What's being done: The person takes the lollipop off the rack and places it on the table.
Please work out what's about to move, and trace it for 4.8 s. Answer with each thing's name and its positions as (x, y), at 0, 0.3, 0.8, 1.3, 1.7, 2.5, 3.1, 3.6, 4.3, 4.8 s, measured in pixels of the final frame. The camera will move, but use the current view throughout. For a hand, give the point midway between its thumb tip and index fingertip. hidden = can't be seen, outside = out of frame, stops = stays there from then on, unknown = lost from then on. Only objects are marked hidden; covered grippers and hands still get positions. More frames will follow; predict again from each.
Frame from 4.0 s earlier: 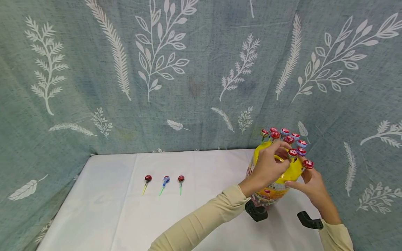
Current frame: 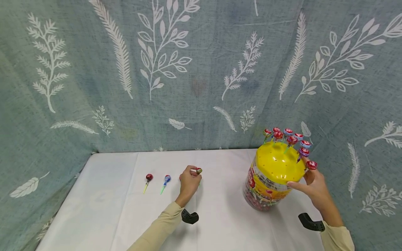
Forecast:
green wrapped lollipop: (267, 132) (267, 132) (267, 132) (267, 132) (267, 132) (267, 132) (267, 132) (268, 133) (256, 127) (239, 134)
left hand: (192, 171) (190, 175) (189, 177) (196, 174) (213, 165) (235, 149) (249, 136) (259, 134) (249, 127) (231, 133)

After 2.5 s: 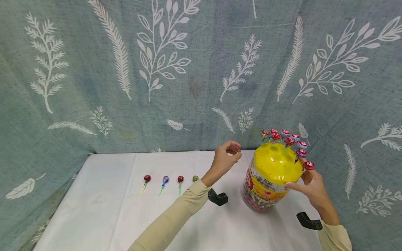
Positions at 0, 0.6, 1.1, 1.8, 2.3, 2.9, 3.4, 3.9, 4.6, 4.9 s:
green wrapped lollipop: (264, 134) (264, 134) (266, 134) (255, 128) (238, 135) (223, 149) (214, 162) (212, 171) (209, 176) (210, 176)
left hand: (234, 150) (247, 137) (257, 135) (247, 128) (229, 134) (215, 148) (208, 161) (206, 170) (202, 177) (201, 177)

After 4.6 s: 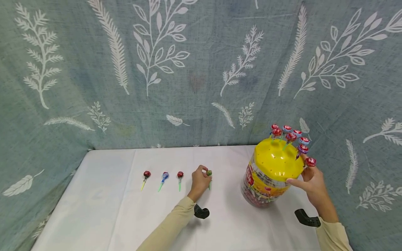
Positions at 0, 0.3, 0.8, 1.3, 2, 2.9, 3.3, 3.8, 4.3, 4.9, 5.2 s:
red wrapped lollipop: (277, 132) (277, 132) (277, 132) (277, 132) (277, 132) (279, 132) (279, 133) (286, 128) (268, 132) (250, 141) (244, 147)
left hand: (202, 173) (201, 173) (204, 168) (214, 157) (243, 141) (271, 133) (271, 132) (277, 128) (260, 133) (243, 140) (237, 147)

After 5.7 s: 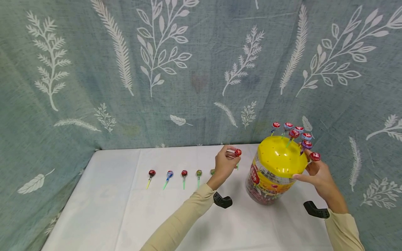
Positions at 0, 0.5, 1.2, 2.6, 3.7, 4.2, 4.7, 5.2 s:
red wrapped lollipop: (237, 153) (232, 164) (227, 169) (227, 176) stops
pink lollipop with yellow stick: (315, 158) (315, 158) (315, 158) (315, 158) (315, 158) (315, 158) (311, 166) (312, 161)
left hand: (231, 153) (225, 164) (220, 170) (218, 170) (273, 159) (295, 164) (302, 164) (304, 161)
right hand: (289, 160) (289, 161) (289, 160) (289, 161) (287, 164) (288, 166) (285, 169) (286, 168)

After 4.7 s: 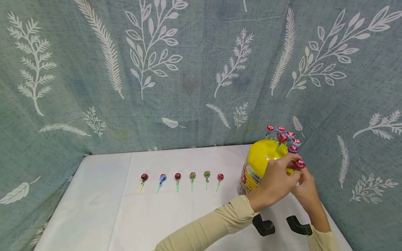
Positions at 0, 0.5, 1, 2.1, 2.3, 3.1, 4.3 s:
pink lollipop with yellow stick: (300, 165) (301, 161) (280, 166) (240, 176) (233, 180) (203, 193) (155, 204)
left hand: (292, 164) (294, 160) (274, 166) (235, 176) (229, 179) (199, 193) (151, 202)

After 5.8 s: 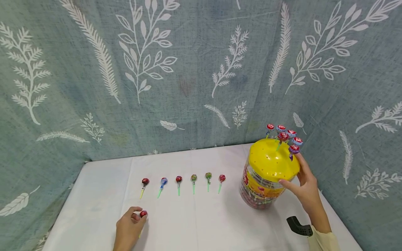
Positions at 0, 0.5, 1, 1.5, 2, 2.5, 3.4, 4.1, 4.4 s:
left hand: (137, 212) (148, 204) (168, 194) (193, 180) (220, 168) (244, 157) (286, 152) (285, 147) (278, 147)

